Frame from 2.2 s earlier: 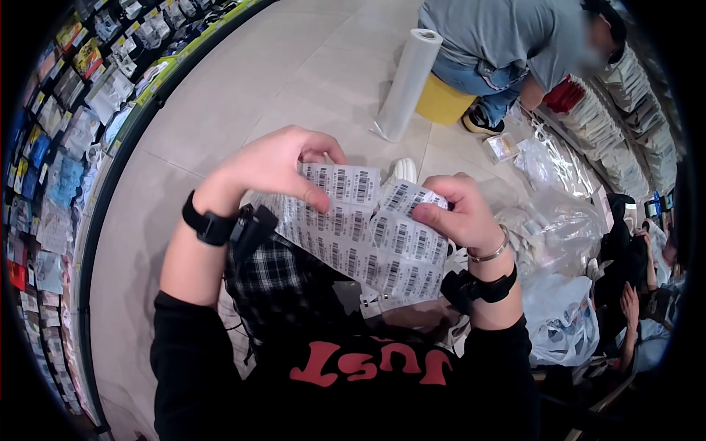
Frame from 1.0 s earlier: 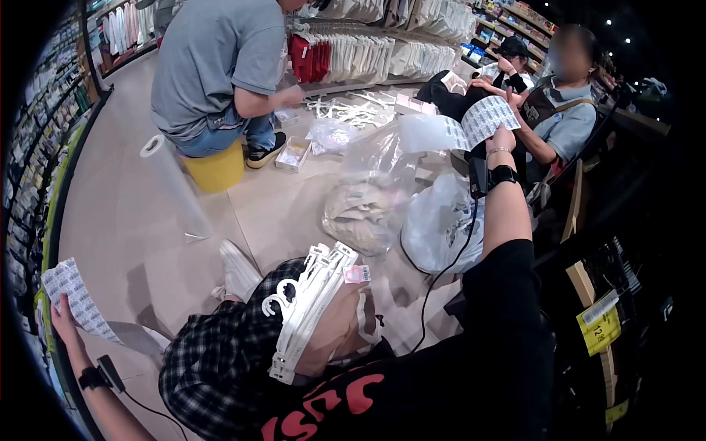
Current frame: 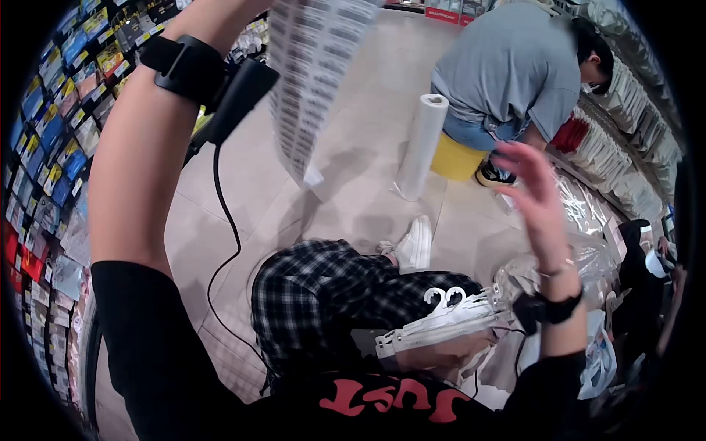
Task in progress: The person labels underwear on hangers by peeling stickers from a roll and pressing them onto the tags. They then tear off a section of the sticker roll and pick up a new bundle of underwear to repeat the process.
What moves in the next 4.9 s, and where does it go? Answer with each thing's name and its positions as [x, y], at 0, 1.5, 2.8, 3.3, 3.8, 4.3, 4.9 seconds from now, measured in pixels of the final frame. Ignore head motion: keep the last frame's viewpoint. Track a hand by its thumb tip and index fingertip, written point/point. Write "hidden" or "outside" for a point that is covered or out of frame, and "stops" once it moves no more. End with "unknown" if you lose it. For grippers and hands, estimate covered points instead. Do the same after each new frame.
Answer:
long barcode sticker strip: [314, 72] [217, 111] [347, 217] stops
large bundle of underwear on hangers: [441, 336] [441, 336] [431, 340] [428, 351] [427, 315] stops
left hand: outside [189, 78]/[198, 77] [346, 208]/[340, 207] [349, 210]/[349, 211] stops
right hand: [504, 192]/[512, 143] [594, 309]/[591, 284] [471, 322]/[470, 310] [460, 342]/[462, 326] [467, 305]/[475, 294] stops

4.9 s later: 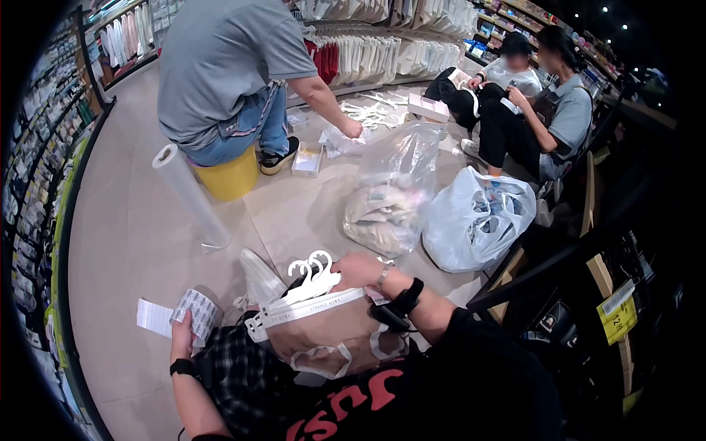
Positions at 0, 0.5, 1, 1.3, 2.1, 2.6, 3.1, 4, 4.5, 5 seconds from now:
large bundle of underwear on hangers: [322, 322] [357, 234] [375, 129] [375, 145] [373, 160] [323, 311] [337, 310] [334, 307] [333, 304] [328, 310]
small bunch of tan underwear on hangers: hidden hidden hidden hidden [322, 231] [322, 231] [322, 231] [360, 201] [441, 178] [466, 194]
left hand: [186, 309]/[187, 305] [186, 308]/[189, 308] [185, 310]/[188, 310] [186, 309]/[189, 310] [194, 313]/[194, 310] [196, 314]/[198, 311] [207, 314]/[209, 309] [386, 320]/[381, 324] [390, 323]/[386, 323] [383, 317]/[386, 323]
right hand: [332, 294]/[334, 273] [385, 216]/[399, 215] [394, 124]/[404, 132] [396, 131]/[397, 139] [406, 154]/[417, 169] [363, 274]/[373, 282] [368, 258]/[371, 267] [378, 211]/[380, 217] [483, 186]/[480, 200] [500, 194]/[495, 209]

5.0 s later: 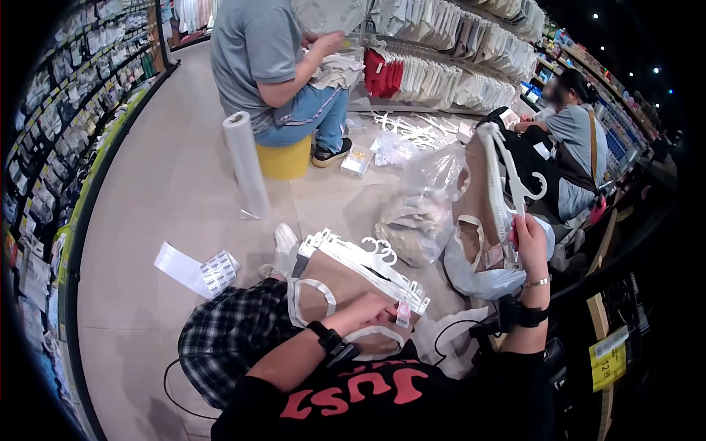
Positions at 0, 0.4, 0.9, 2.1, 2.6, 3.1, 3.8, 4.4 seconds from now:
large bundle of underwear on hangers: [347, 289] [363, 327] [348, 293] [354, 295] [352, 292] [353, 283] [358, 286] [351, 286]
small bunch of tan underwear on hangers: [488, 198] [402, 246] hidden hidden hidden hidden hidden hidden
left hand: [395, 306]/[396, 313] [340, 290]/[327, 248] [315, 323]/[314, 324] [83, 362]/[76, 345] [280, 278]/[278, 265] [333, 264]/[335, 249] [325, 257]/[322, 237] [311, 253]/[299, 235]
right hand: [518, 216]/[512, 229] [490, 256]/[489, 277] [396, 271]/[400, 281] [378, 251]/[390, 242] [382, 245]/[384, 232] [380, 258]/[382, 256] [387, 253]/[393, 250] [370, 246]/[369, 234]

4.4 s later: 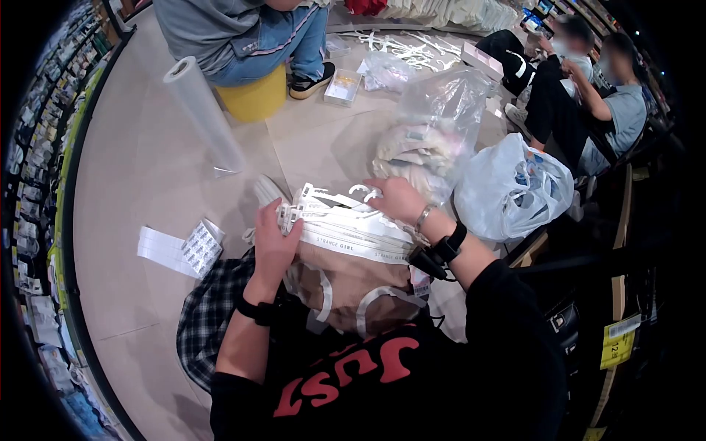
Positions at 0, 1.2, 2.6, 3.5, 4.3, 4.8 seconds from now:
large bundle of underwear on hangers: [353, 259] [365, 153] [466, 163] [449, 148] [459, 164] [456, 176]
left hand: [297, 223]/[278, 201] [229, 233]/[216, 219] [250, 238]/[243, 225] [256, 243]/[250, 232] [260, 243]/[254, 235] [265, 245]/[258, 236]
right hand: [371, 202]/[369, 184] [477, 71]/[487, 45] [533, 104]/[526, 88] [495, 146]/[493, 144] [500, 173]/[499, 173] [496, 189]/[497, 192]

